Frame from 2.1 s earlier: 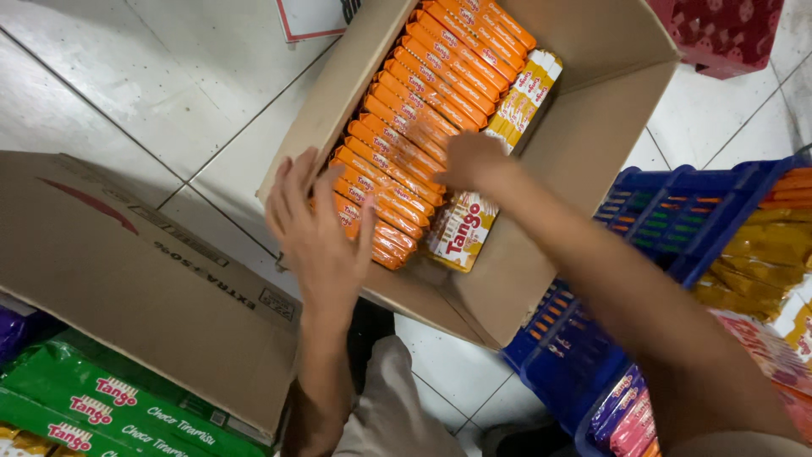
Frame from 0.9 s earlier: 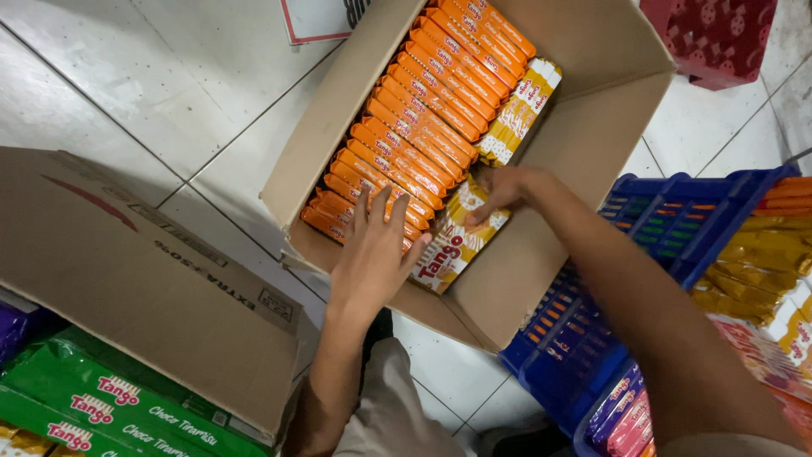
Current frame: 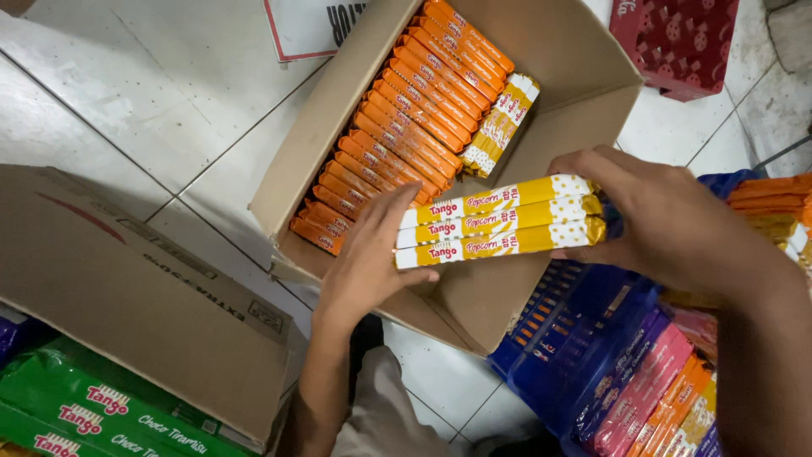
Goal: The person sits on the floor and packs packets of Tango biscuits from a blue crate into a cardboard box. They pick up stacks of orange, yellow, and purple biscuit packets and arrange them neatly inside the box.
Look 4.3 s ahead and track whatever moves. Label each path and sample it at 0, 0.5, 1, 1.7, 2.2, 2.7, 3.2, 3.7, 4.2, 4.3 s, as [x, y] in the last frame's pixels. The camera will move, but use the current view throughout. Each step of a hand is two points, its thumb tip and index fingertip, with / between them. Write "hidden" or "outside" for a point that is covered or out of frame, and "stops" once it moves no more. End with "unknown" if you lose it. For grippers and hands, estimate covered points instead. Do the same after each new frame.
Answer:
stack of yellow Tango packets: [500, 222] [459, 236] [474, 218] [452, 221] [449, 218] [451, 215] [448, 217] [450, 213] [454, 207] [454, 207]
left hand: [436, 277]/[413, 187] [368, 266]/[409, 214] [408, 229]/[368, 173] [408, 227]/[368, 183] [408, 225]/[368, 188] [410, 229]/[372, 197] [410, 232]/[373, 199] [410, 232]/[375, 201] [413, 233]/[396, 208] [420, 228]/[410, 220]
right hand: [564, 260]/[554, 179] [478, 259]/[462, 203] [465, 223]/[506, 204] [429, 219]/[482, 212] [425, 216]/[486, 206] [432, 215]/[483, 201] [426, 219]/[480, 203] [431, 210]/[477, 195] [497, 271]/[516, 208] [600, 429]/[588, 334]

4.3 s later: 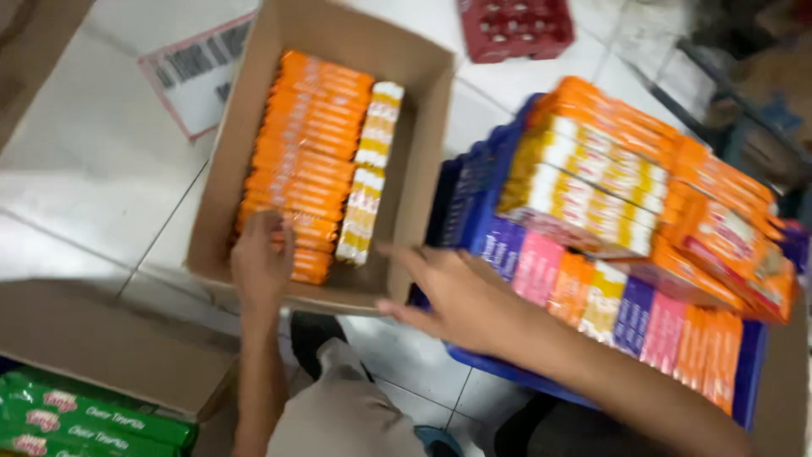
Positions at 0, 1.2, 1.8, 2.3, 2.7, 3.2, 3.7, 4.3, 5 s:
stack of yellow Tango packets: [584, 211] [584, 211] [610, 220] [362, 116] [295, 193] [274, 210] [281, 206] stops
single orange Tango packet: [736, 251] [736, 251] [736, 251] [736, 251] [736, 251] [732, 243] [690, 284] [637, 319] [649, 322]
stack of orange Tango packets: [685, 279] [685, 279] [685, 279] [685, 279] [685, 279] [685, 279] [685, 279] [685, 279] [719, 283]
left hand: [287, 223]/[280, 220] [584, 249]/[618, 196] [562, 210]/[619, 182] [384, 153]/[325, 149] [298, 212]/[266, 223] [288, 221]/[248, 224] [482, 110]/[461, 90] [662, 281]/[707, 249] [653, 287]/[720, 265]
right hand: [385, 305]/[379, 247] [729, 315]/[775, 282] [673, 327]/[690, 306] [654, 333]/[673, 312] [691, 311]/[716, 292] [771, 300]/outside [740, 345]/[792, 300] [685, 369]/[706, 324] [740, 333]/[793, 291]

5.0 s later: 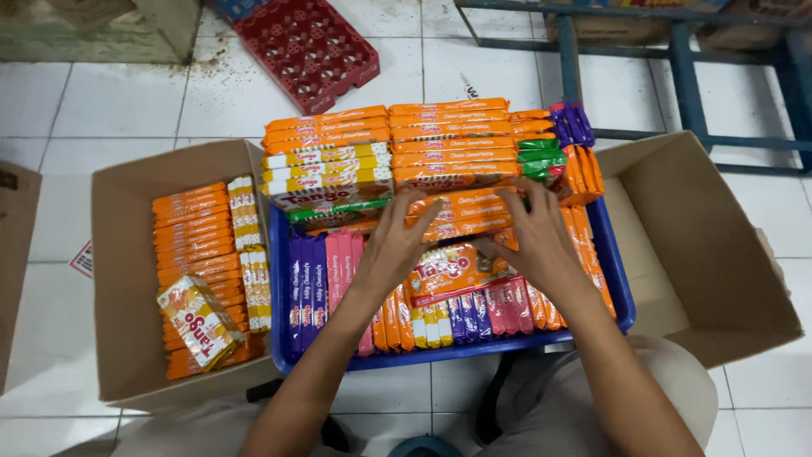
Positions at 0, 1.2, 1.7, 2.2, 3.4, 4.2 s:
stack of orange Tango packets: [464, 213] [213, 285] [218, 277] [228, 285] [227, 293] [227, 293]
stack of orange Tango packets: [455, 159] [455, 159] [455, 159] [446, 175] [452, 175] [466, 218]
left hand: [423, 244]/[438, 204] [205, 293]/[187, 308] [218, 293]/[201, 306] [232, 300]/[209, 304] [316, 229]/[303, 188] [366, 224]/[347, 190]
right hand: [491, 247]/[496, 194] [451, 211]/[453, 173] [472, 190]/[481, 150] [471, 199]/[473, 150] [480, 203]/[480, 153] [490, 260]/[508, 206]

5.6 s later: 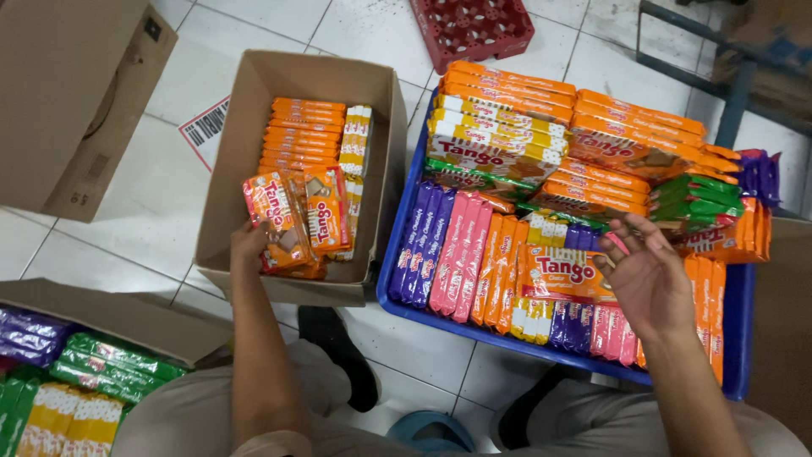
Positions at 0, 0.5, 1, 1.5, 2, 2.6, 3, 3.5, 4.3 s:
stack of yellow Tango packets: [496, 136] [496, 136] [504, 159] [335, 83] [323, 192] [316, 196] stops
stack of orange Tango packets: [506, 91] [506, 91] [506, 91] [506, 91] [506, 91] [506, 91] [506, 91] [516, 108] [289, 87]
left hand: [268, 220]/[268, 219] [451, 153]/[441, 98] [460, 174]/[477, 126] [353, 146]/[288, 106] [325, 202]/[311, 198] [327, 209]/[296, 193] [408, 147]/[376, 115] [474, 132]/[504, 70] [292, 123]/[252, 100]
right hand: [649, 240]/[631, 220] [659, 242]/[644, 221] [652, 244]/[635, 228] [640, 244]/[624, 231] [611, 241]/[607, 234] [619, 243]/[613, 237] [659, 244]/[651, 233] [693, 249]/[669, 233] [622, 242]/[615, 234]

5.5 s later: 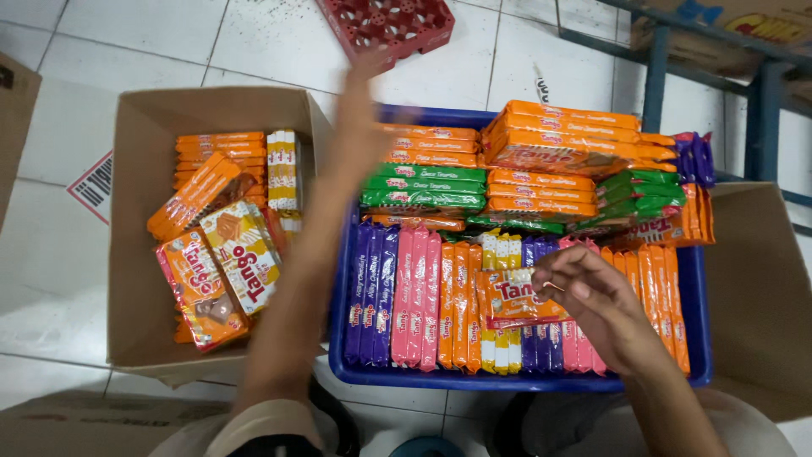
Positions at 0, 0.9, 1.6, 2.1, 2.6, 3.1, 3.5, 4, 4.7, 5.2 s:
single orange Tango packet: [524, 297] [524, 297] [524, 297] [524, 297] [524, 297] [523, 294] [551, 218] [529, 169] [524, 177] [533, 179]
stack of yellow Tango packets: [242, 255] [242, 255] [242, 255] [242, 255] [242, 255] [242, 255] [242, 255] [242, 248] [246, 257] [210, 192]
stack of orange Tango packets: [563, 138] [465, 126] [163, 185] [174, 172] [178, 170] [177, 162] [165, 171] stops
left hand: [407, 111]/[379, 59] [438, 130]/[408, 98] [136, 195]/[128, 194] [135, 189]/[125, 201] [161, 202]/[117, 217] [169, 216]/[167, 196] [215, 215]/[180, 200] [279, 246]/[224, 230] [276, 268]/[204, 233] [222, 222]/[149, 148]
right hand: [571, 287]/[555, 272] [649, 312]/[625, 288] [555, 292]/[540, 277] [537, 287]/[522, 269] [555, 296]/[538, 279] [525, 331]/[523, 274] [536, 254]/[559, 207] [496, 214]/[513, 174] [496, 216]/[521, 193] [411, 275]/[427, 241]

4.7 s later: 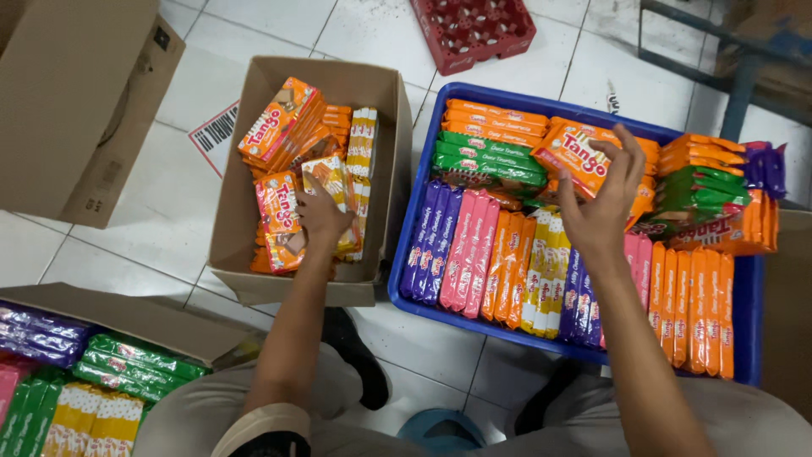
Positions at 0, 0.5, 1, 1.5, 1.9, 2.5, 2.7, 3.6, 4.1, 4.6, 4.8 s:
stack of yellow Tango packets: [330, 201] [325, 129] [309, 148] [344, 168] [369, 156] [302, 206] [316, 211] [377, 129] stops
left hand: [351, 216]/[303, 173] [328, 155]/[288, 88] [300, 180]/[275, 111] [310, 207]/[306, 126] [280, 156]/[308, 155] [255, 215]/[266, 154] [272, 208]/[279, 154] [338, 231]/[340, 210] [335, 219]/[342, 213] [343, 226]/[330, 214] [341, 228]/[330, 206]
right hand: [564, 170]/[590, 149] [486, 200]/[504, 170] [317, 152]/[348, 169] [368, 159]/[351, 151] [390, 158]/[390, 140] [307, 218]/[314, 157] [303, 228]/[303, 181] [359, 140]/[378, 113] [366, 144]/[378, 120] [345, 140]/[373, 124] [346, 140]/[373, 125]

